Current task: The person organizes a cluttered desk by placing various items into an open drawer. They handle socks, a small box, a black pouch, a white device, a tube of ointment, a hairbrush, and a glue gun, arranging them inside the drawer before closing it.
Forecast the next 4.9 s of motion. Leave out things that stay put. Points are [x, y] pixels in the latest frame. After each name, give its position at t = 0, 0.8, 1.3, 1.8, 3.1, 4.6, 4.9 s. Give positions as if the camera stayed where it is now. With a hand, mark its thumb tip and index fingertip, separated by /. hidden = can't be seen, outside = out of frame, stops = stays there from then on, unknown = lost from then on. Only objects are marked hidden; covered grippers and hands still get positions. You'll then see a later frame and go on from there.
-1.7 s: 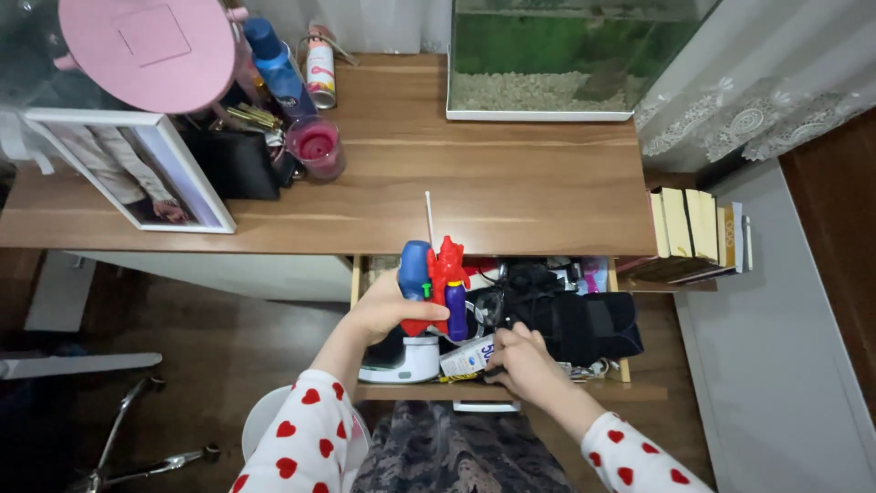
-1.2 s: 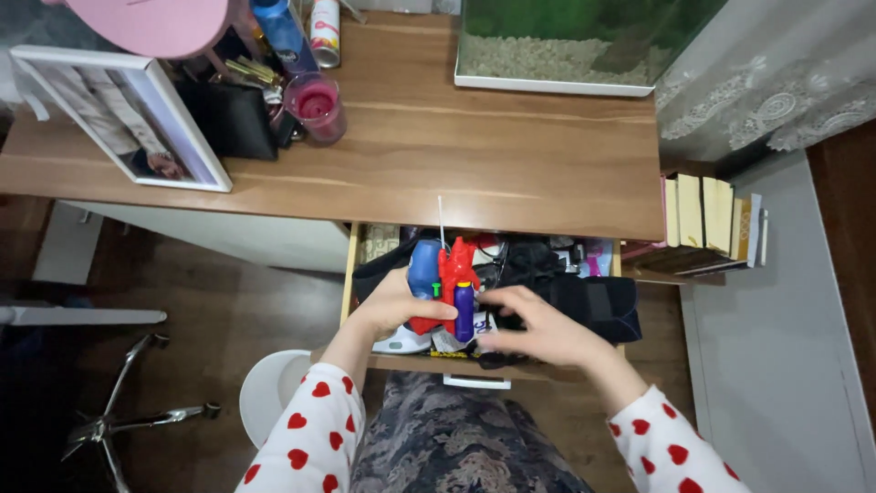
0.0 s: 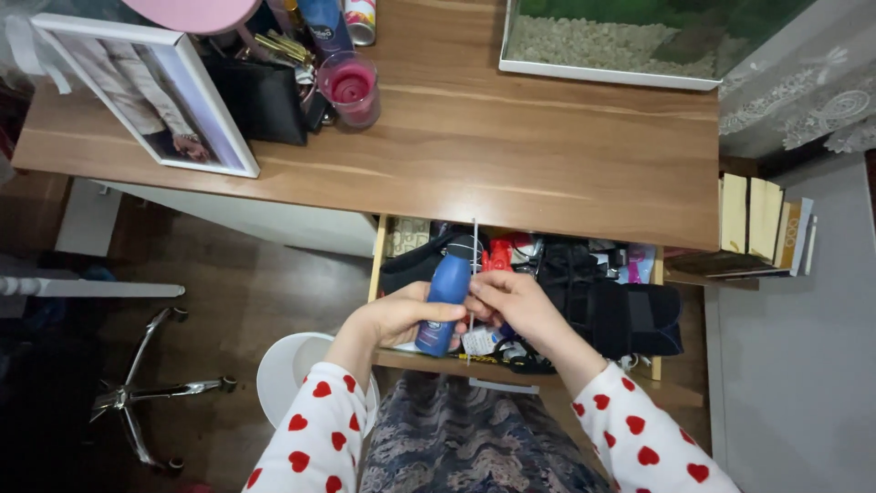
blue deodorant bottle: [443, 303] [439, 275] [458, 270] [478, 252] [478, 252] hidden hidden
thin white knitting needle: [474, 285] [546, 288] [530, 279] [552, 273] [604, 260] hidden hidden
wooden drawer of cables and gadgets: [513, 304] [513, 304] [513, 304] [513, 304] [517, 282] [511, 239] [514, 239]
left hand: [473, 315]/[472, 313] [450, 280]/[433, 278] [461, 279]/[433, 264] [423, 253]/[404, 239] [487, 335]/[496, 248] [453, 210]/[483, 175] [453, 203]/[481, 173]
right hand: [476, 284]/[467, 286] [544, 285]/[538, 279] [540, 291]/[534, 282] [565, 285]/[569, 277] [525, 337]/[541, 250] [537, 245]/[541, 208] [538, 210]/[545, 215]

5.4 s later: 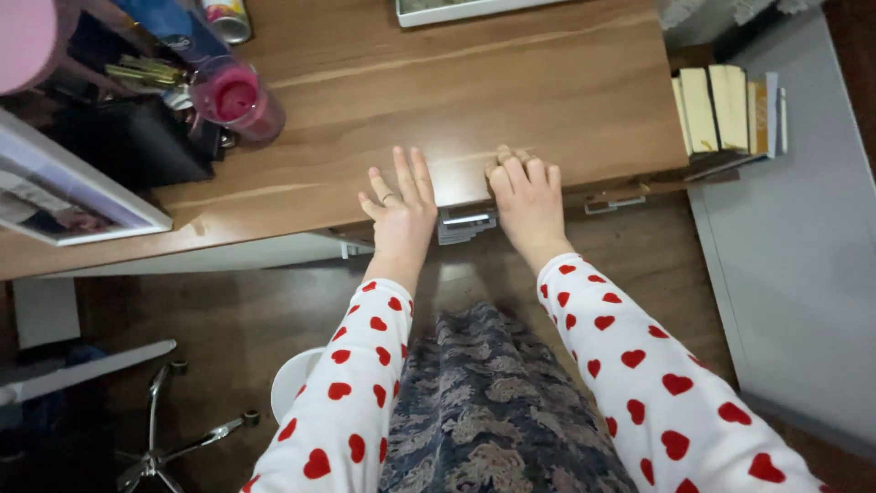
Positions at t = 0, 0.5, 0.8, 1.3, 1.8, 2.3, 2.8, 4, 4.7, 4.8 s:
wooden drawer of toiletries: hidden [469, 224] [469, 224] [477, 237] [481, 271] [479, 281] stops
cream jar with blue lid: hidden hidden hidden hidden [514, 272] [514, 272] [510, 274] [385, 90] stops
round wooden hairbrush: hidden hidden hidden [485, 310] [485, 310] [485, 310] [485, 310] [485, 310] [480, 310] [474, 295]
left hand: [400, 188]/[415, 151] [423, 286]/[433, 238] [435, 300]/[431, 257] [454, 290]/[436, 248] [470, 385]/[451, 325] [462, 375]/[447, 335] [460, 320]/[465, 301] [381, 207]/[368, 160] [447, 326]/[446, 321] [445, 307]/[443, 303]
right hand: [490, 174]/[494, 177] [478, 278]/[468, 244] [459, 272]/[452, 231] [459, 294]/[453, 275] [496, 340]/[492, 324] [511, 334]/[514, 295] [495, 305]/[518, 250] [404, 171]/[423, 111] [485, 317]/[489, 301] [482, 308]/[488, 289]

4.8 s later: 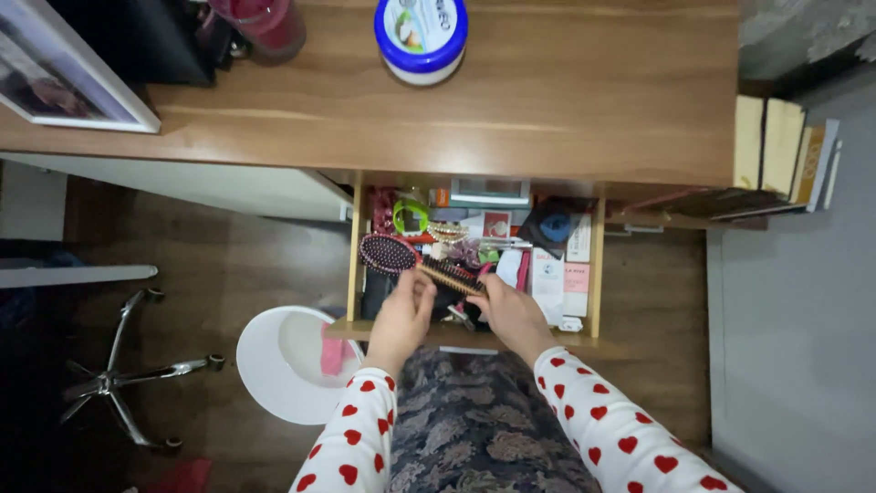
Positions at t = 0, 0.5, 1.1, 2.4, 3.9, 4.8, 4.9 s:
round wooden hairbrush: [465, 285] [547, 63] outside outside stops
pink oval hairbrush: [409, 259] [409, 259] [409, 259] [439, 271] [553, 38] stops
large black drawstring pouch: [441, 304] [441, 304] [441, 304] [441, 304] [441, 304] [399, 282] [403, 281]
left hand: [431, 289]/[431, 285] [444, 193]/[443, 167] [478, 178]/[464, 148] [401, 290]/[377, 264] [446, 195]/[468, 183] [380, 302]/[371, 284] [375, 300]/[365, 262]
right hand: [471, 299]/[481, 282] [553, 79]/[558, 63] [558, 79]/outside [501, 278]/[501, 274] [508, 216]/[508, 203] [374, 283]/[414, 254] [382, 298]/[417, 255]

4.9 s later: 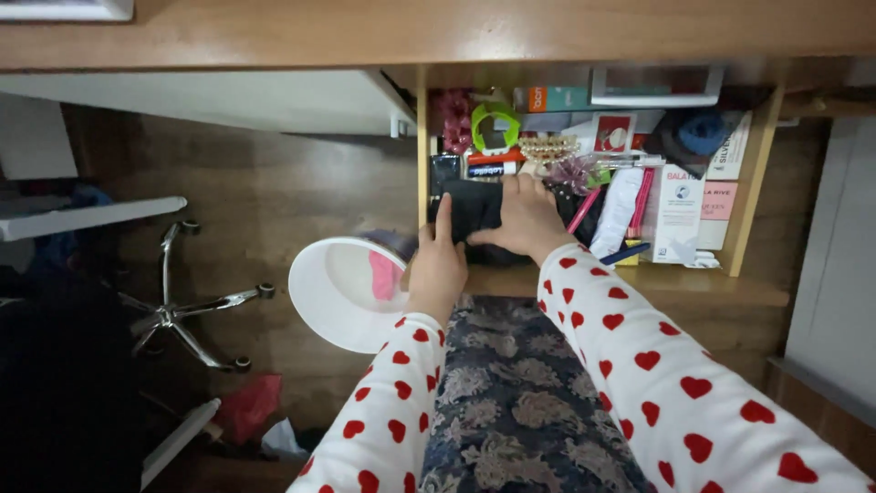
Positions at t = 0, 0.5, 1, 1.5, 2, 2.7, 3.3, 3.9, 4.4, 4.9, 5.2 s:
large black drawstring pouch: [495, 222] [492, 230] [552, 219] [773, 154] outside outside outside outside outside hidden hidden
small black pouch: hidden [446, 228] [447, 206] [697, 8] outside hidden outside hidden hidden hidden hidden
white ointment tube: [616, 214] [616, 214] [616, 214] [616, 214] [616, 214] [616, 214] [616, 214] [616, 214] [616, 214] [619, 193] [641, 187]
left hand: [460, 247]/[443, 198] [457, 253]/[440, 235] [479, 207]/[451, 185] outside outside outside outside [509, 235]/[502, 239] [521, 261]/[506, 255] [590, 254]/[575, 240] [598, 246]/[584, 236]
right hand: [467, 243]/[504, 183] [489, 269]/[494, 205] [527, 242]/[546, 182] outside/[842, 55] outside outside outside [601, 233]/[588, 222] [566, 258]/[578, 236] [589, 221]/[638, 202] [609, 218]/[651, 196]

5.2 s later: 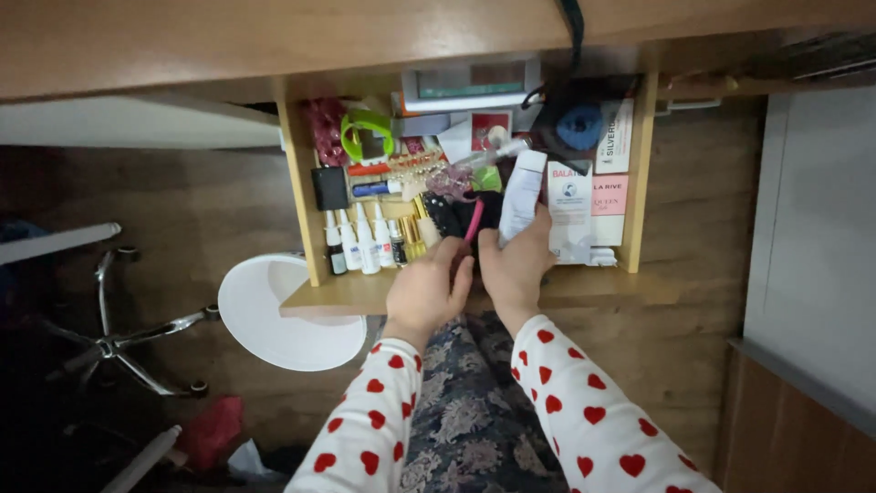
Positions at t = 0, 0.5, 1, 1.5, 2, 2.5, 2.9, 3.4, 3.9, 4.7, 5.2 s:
white ointment tube: [521, 196] [477, 197] [364, 233] [391, 222] [376, 227] [400, 217] [409, 217] [407, 216] [413, 217] [232, 225] outside
dark blue razor: hidden hidden hidden [417, 240] [423, 253] [413, 224] [448, 259] [446, 264] [452, 270] [292, 229] outside
pink razor: [474, 222] [474, 222] [474, 222] [474, 222] [464, 249] [433, 217] [457, 250] [455, 252] [459, 258] [322, 145] outside
pink razor: [534, 195] [534, 195] [534, 195] [534, 195] [534, 195] [534, 195] [534, 195] [530, 169] [539, 183] [314, 147] outside
left hand: [472, 264]/[465, 252] [467, 239]/[470, 216] [392, 222]/[392, 219] [430, 216]/[423, 217] [425, 215]/[411, 220] [429, 200]/[423, 204] [455, 219]/[437, 209] [457, 219]/[443, 215] [469, 225]/[447, 219] [351, 179]/[326, 165] outside
right hand: [492, 230]/[535, 203] [469, 241]/[480, 201] [487, 277]/[485, 272] [431, 244]/[421, 240] [472, 247]/[477, 241] [428, 242]/[432, 227] [526, 227]/[533, 214] [534, 205]/[537, 179] [532, 202]/[551, 201] [361, 283]/[352, 166] outside

